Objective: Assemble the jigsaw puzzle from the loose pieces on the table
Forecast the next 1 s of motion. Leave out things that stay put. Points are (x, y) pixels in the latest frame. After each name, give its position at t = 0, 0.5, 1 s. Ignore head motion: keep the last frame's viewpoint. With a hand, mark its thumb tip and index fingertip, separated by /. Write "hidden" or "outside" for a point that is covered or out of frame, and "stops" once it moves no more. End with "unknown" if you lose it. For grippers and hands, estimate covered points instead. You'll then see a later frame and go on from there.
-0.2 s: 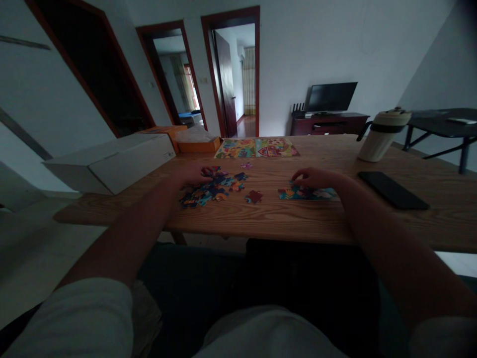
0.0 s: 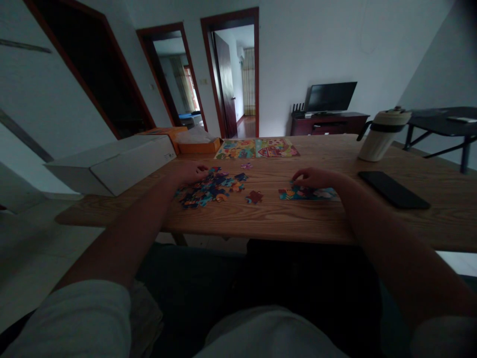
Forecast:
left hand: (210, 177)/(210, 171) (209, 179)/(209, 174) (203, 179)/(202, 177)
right hand: (292, 185)/(292, 183) (293, 185)/(292, 183) (302, 163)/(299, 159)

